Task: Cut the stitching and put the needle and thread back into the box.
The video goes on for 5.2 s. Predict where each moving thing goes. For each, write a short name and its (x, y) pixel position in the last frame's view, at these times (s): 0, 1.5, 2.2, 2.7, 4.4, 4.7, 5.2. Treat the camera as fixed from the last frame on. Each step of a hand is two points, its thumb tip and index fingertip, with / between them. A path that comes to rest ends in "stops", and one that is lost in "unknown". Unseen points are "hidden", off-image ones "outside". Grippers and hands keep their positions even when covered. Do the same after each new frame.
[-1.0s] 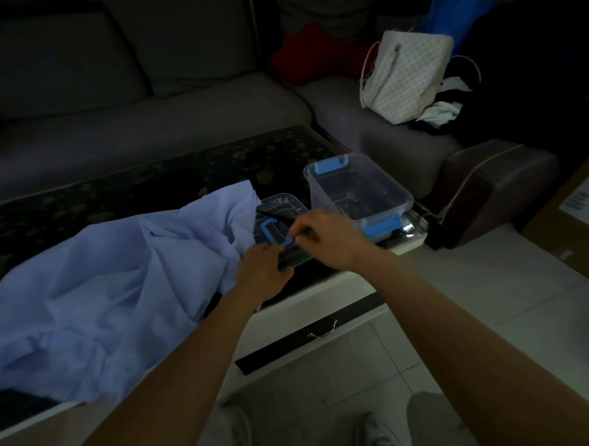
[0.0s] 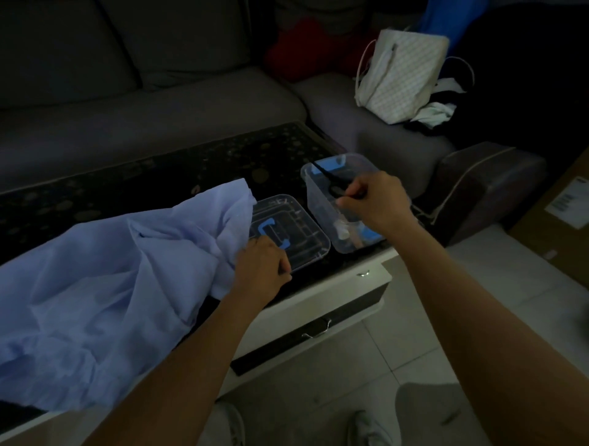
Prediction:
clear lid with blue handle: (286, 232) (361, 174) (354, 186) (349, 203) (335, 207) (336, 205) (331, 202)
clear plastic box with blue latches: (350, 204) (350, 204) (353, 222) (347, 229) (339, 232) (338, 230) (332, 224)
left hand: (293, 269)/(287, 266) (341, 194)/(335, 200) (316, 203)/(323, 204) (329, 197)/(322, 180) (312, 216)/(298, 227) (303, 212)/(301, 222) (286, 213)/(270, 212)
right hand: (339, 196)/(347, 199) (395, 171)/(384, 182) (370, 205)/(371, 208) (351, 231)/(340, 240) (335, 241)/(340, 195) (327, 240)/(339, 192) (301, 228)/(310, 175)

